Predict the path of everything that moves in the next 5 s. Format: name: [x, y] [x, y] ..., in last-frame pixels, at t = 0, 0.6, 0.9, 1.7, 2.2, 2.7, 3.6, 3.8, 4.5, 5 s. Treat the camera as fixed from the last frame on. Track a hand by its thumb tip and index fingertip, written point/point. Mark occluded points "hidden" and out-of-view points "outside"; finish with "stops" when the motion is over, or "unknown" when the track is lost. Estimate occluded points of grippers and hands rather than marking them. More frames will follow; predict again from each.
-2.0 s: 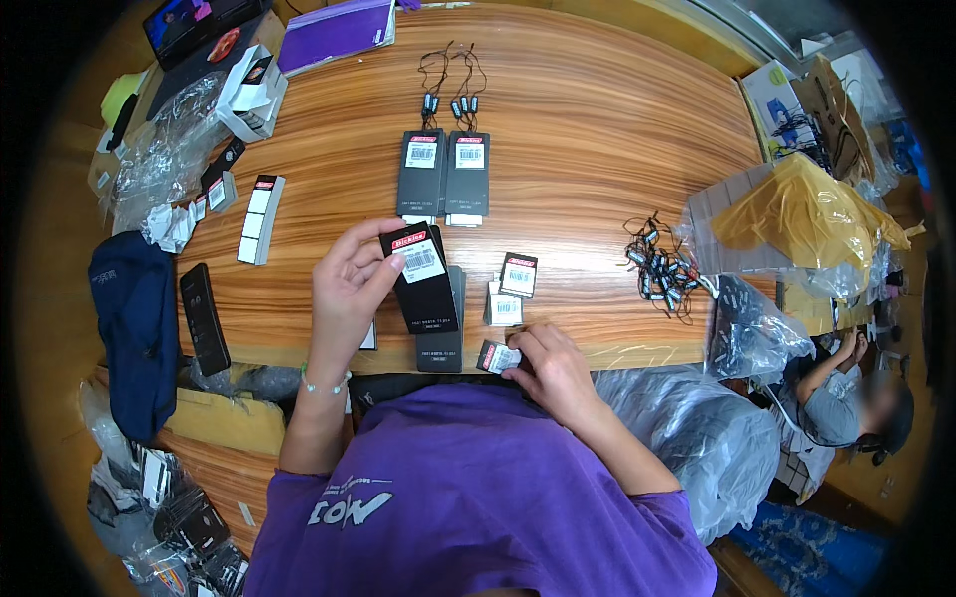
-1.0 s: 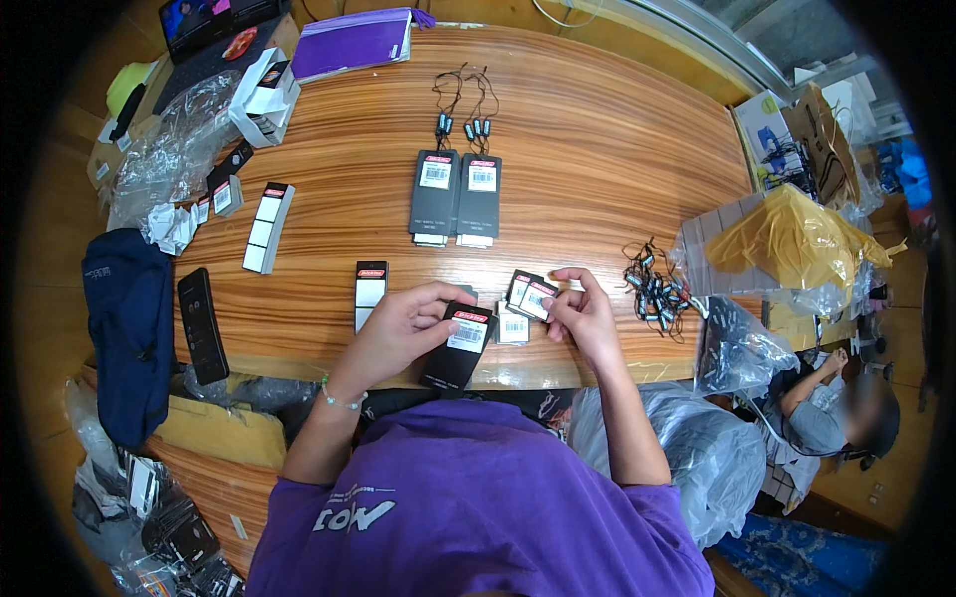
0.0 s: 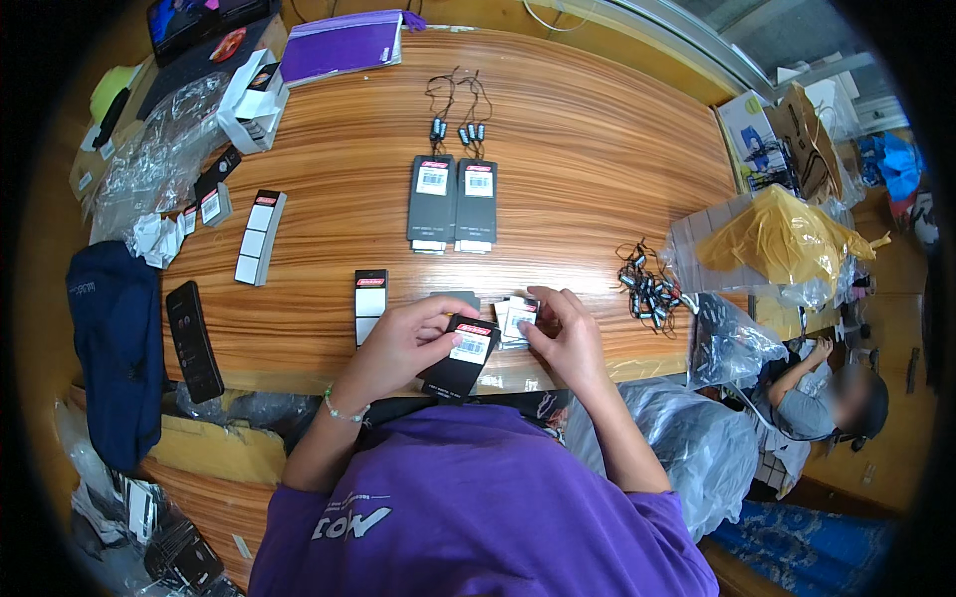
black hang tag with barcode label: [462, 357] [476, 348] [490, 347] [565, 327] [550, 238] [556, 234] [563, 242] [568, 235] stops
black cord with plastic seal: hidden [632, 269] [670, 267] [615, 271] [607, 267] [600, 263] hidden hidden [570, 262] [542, 292]
left hand: [457, 341]/[473, 319] [473, 329]/[483, 303] [491, 327]/[500, 303] [571, 313]/[579, 302] [542, 239]/[555, 218] [553, 236]/[557, 213] [556, 248]/[561, 231] [557, 245]/[564, 228] [559, 239]/[566, 224] [555, 239]/[557, 225]
right hand: [529, 321]/[536, 295] [634, 255]/[644, 262] [686, 251]/[688, 248] [693, 236]/[697, 227] [630, 232]/[629, 231] [580, 248]/[588, 247] [575, 253]/[583, 252] [577, 247]/[583, 249] [572, 242]/[574, 254] [574, 232]/[573, 246]

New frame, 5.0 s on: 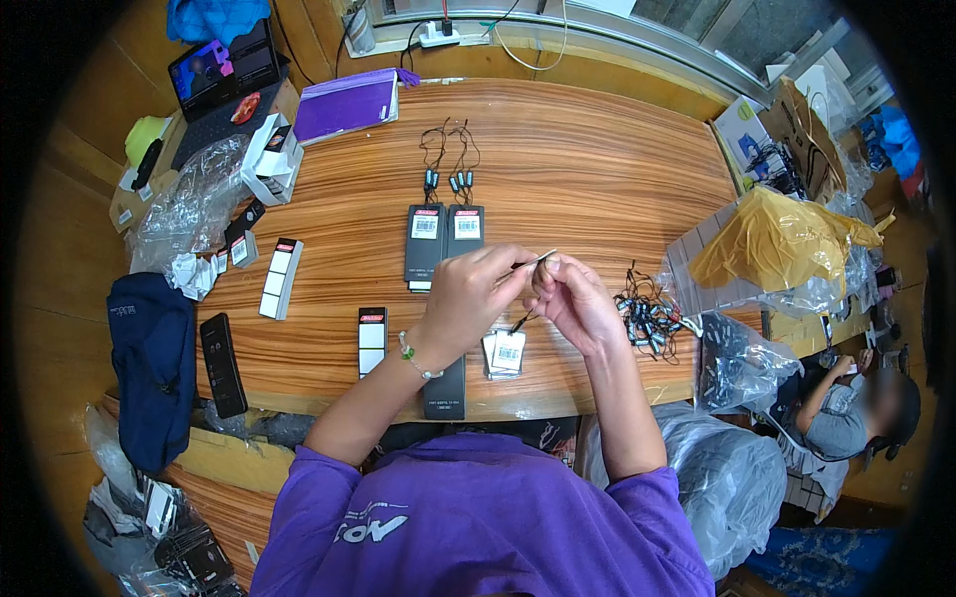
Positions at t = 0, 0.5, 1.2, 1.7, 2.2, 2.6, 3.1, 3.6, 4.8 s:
black hang tag with barcode label: [539, 261] [545, 260] [528, 282] [545, 273] [533, 286] [572, 290] [544, 263] hidden [534, 283]
black cord with plastic seal: [520, 322] [547, 296] [536, 298] [527, 300] [544, 293] [556, 297] [571, 302] hidden [543, 309]
long white-paneled tag: [372, 345] [372, 345] [372, 345] [372, 345] [372, 345] [368, 356] [366, 350] [365, 349] [518, 259]
left hand: [525, 271]/[526, 258] [526, 276]/[534, 257] [531, 273]/[534, 254] [531, 277]/[543, 265] [521, 287]/[531, 244] [369, 345]/[363, 304] [360, 322]/[358, 306] [363, 325]/[357, 298] [515, 265]/[516, 248]
right hand: [547, 264]/[546, 277] [544, 270]/[547, 278] [549, 265]/[553, 261] [558, 263]/[553, 266] [623, 215]/[611, 212] [626, 239]/[620, 218] [595, 244]/[592, 225] unknown

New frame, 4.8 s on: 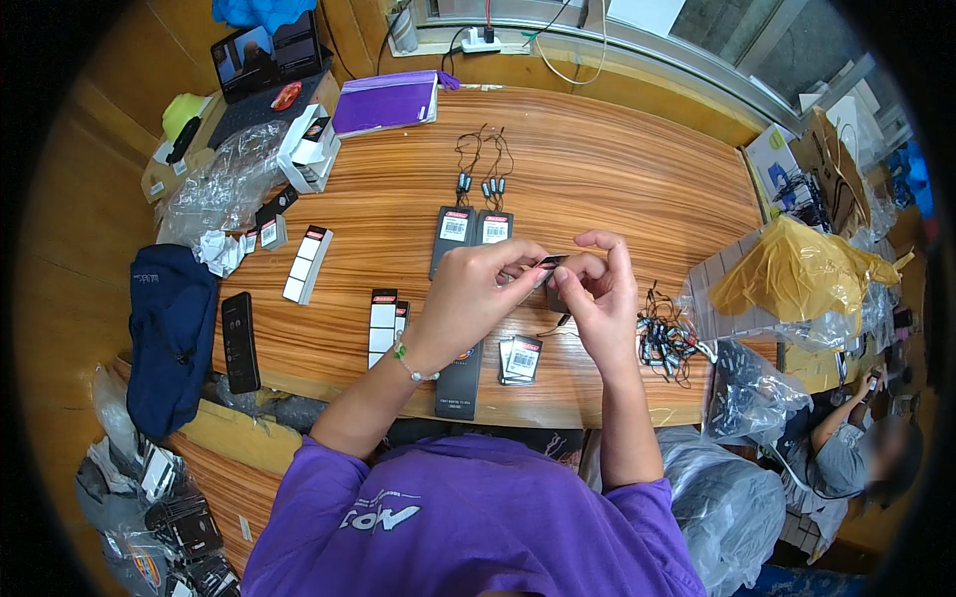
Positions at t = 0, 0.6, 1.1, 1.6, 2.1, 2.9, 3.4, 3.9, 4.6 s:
black hang tag with barcode label: [557, 293] [556, 297] [551, 301] hidden hidden [555, 263] [541, 294] [524, 331] [544, 302]
black cord with plastic seal: [563, 319] [552, 318] [550, 333] [573, 301] [580, 271] [552, 247] [554, 262] [550, 284] [618, 222]
long white-paneled tag: [544, 266] [544, 267] [519, 224] [567, 240] [576, 232] [565, 260] hidden hidden [499, 340]
left hand: [540, 273]/[542, 257] [543, 274]/[546, 263] [551, 281]/[567, 271] [571, 295]/[571, 255] [571, 286]/[562, 256] [540, 250]/[547, 235] [542, 253]/[549, 249] [543, 268]/[549, 271] [548, 283]/[547, 234]
right hand: [560, 272]/[576, 240] [562, 268]/[578, 241] [589, 259]/[582, 256] [662, 229]/[652, 224] [669, 225]/[661, 221] [594, 260]/[604, 237] [569, 265]/[577, 248] [556, 284]/[561, 264] [615, 220]/[594, 221]

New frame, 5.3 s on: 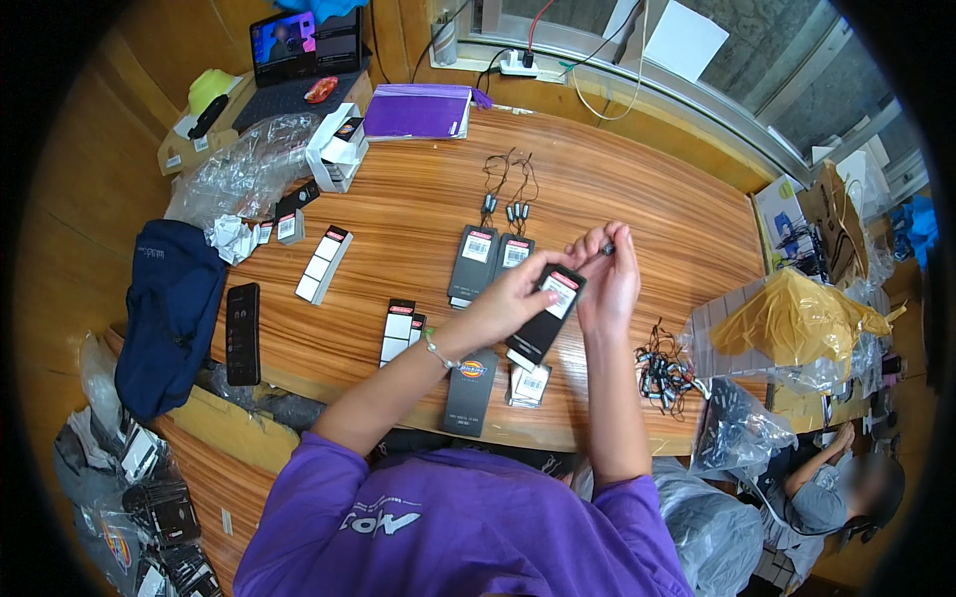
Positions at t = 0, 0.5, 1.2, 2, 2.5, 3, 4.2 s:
black hang tag with barcode label: [545, 313] [515, 266] stops
small barcode tag: [530, 384] [530, 384] [530, 384] [536, 371] [544, 378] [508, 371] [587, 376]
black cord with plastic seal: [608, 248] [549, 192] [525, 213] [527, 212] [527, 212] [527, 212] hidden
long white-paneled tag: [523, 358] [505, 309] [505, 310] [505, 310] [505, 310] [505, 310] hidden
black hang tag with colorful logo: [469, 393] [469, 393] [469, 393] [466, 383] [472, 385] [498, 387] [587, 378]
left hand: [560, 295]/[572, 265] [523, 252]/[524, 228] [460, 335]/[456, 292] [462, 371]/[459, 344] [469, 369]/[472, 339] [497, 374]/[499, 338] [582, 379]/[593, 363]
right hand: [629, 227]/[611, 235] [588, 96]/[570, 112] [531, 141]/[537, 143] [536, 376]/[543, 351] [550, 373]/[549, 359] [643, 351]/[644, 345] [603, 353]/[594, 350]

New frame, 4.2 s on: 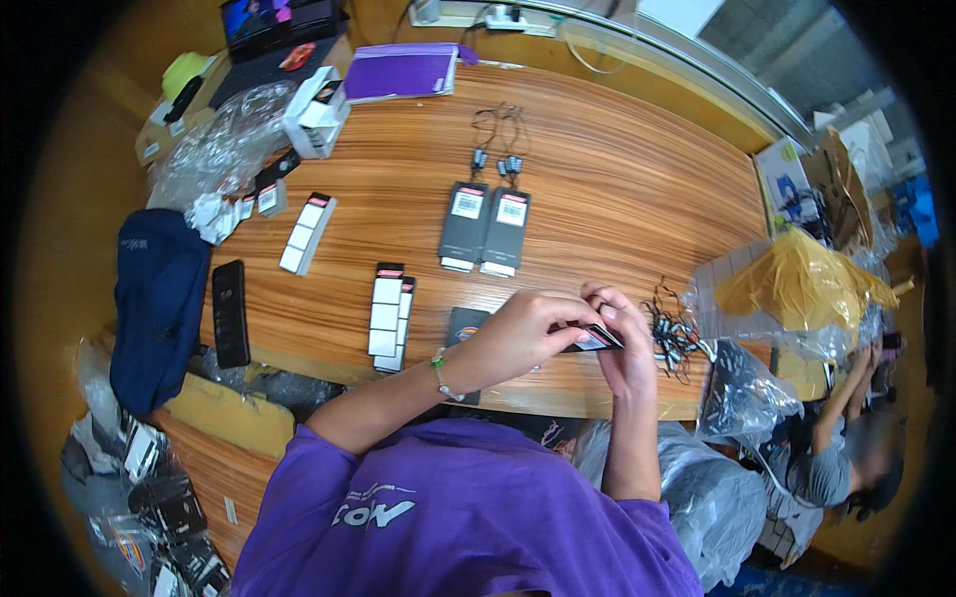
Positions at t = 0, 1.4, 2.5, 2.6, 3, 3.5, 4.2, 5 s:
small barcode tag: [590, 337] [573, 294] [559, 268] [561, 268] [563, 272] hidden hidden hidden
black hang tag with colorful logo: [590, 339] [571, 302] [552, 276] [553, 276] [553, 282] [575, 267] [576, 269] [577, 283]
black cord with plastic seal: hidden [629, 314] hidden hidden hidden [569, 296] [557, 294] hidden
left hand: [584, 340]/[596, 323] [575, 292]/[584, 263] [555, 267]/[562, 238] [555, 267]/[563, 237] [553, 271]/[560, 248] [553, 280]/[565, 257] [564, 276]/[571, 258] [535, 282]/[545, 249]
right hand: [606, 312]/[596, 309] [664, 271]/[652, 281] [588, 275]/[592, 284] [586, 276]/[590, 285] [577, 276]/[580, 282] [581, 272]/[576, 284] [584, 262]/[592, 264] [684, 237]/[678, 228]

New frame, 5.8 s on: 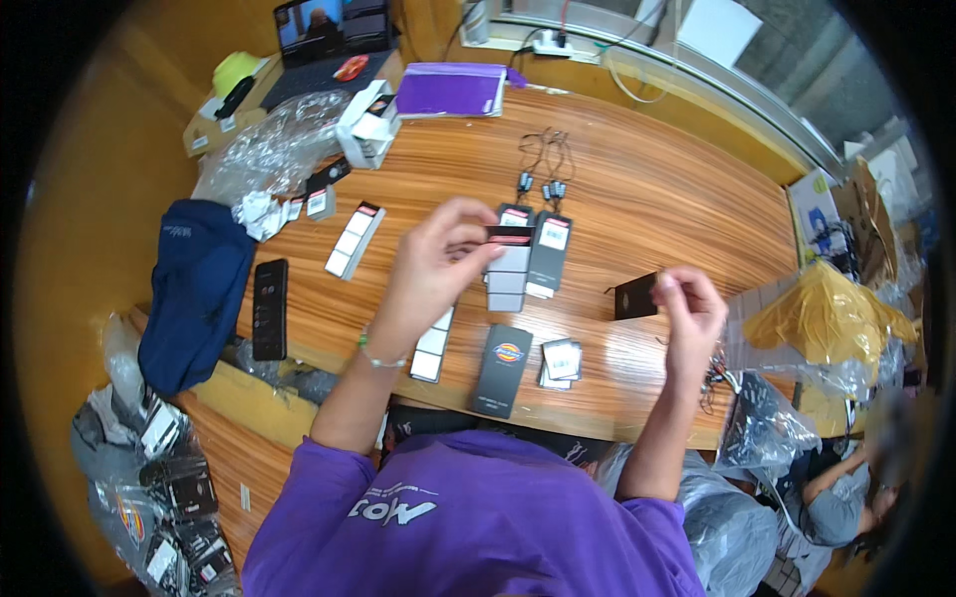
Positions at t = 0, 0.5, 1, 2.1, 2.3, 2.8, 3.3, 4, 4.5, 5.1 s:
small barcode tag: hidden hidden hidden hidden hidden hidden [604, 264] [600, 273] [597, 280] [592, 312]
black hang tag with colorful logo: [636, 297] [624, 322] [603, 310] [596, 289] [594, 294] [597, 262] [586, 266] [614, 258] [602, 288] [591, 311]
black cord with plastic seal: [612, 290] [634, 263] [585, 303] [643, 267] [636, 266] [617, 264] [598, 261] [601, 242] [614, 261] [608, 291]
long white-paneled tag: [508, 269] [621, 262] [612, 263] [617, 258] [620, 264] [604, 214] [618, 279] [622, 256] hidden hidden
left hand: [488, 258]/[484, 230] [615, 272]/[623, 253] [609, 270]/[616, 256] [586, 257]/[589, 259] [585, 258]/[597, 261] [612, 278]/[608, 241] [597, 258]/[597, 239] [590, 246]/[593, 233] [601, 253]/[603, 245] [604, 276]/[607, 275]
right hand: [670, 280]/[669, 279] [638, 274]/[641, 276] [626, 263]/[627, 261] [705, 248]/[696, 242] [691, 245]/[681, 242] [695, 243]/[687, 237] [720, 246]/[714, 241] [661, 264]/[662, 250] [623, 274]/[639, 264] [612, 296]/[626, 286]

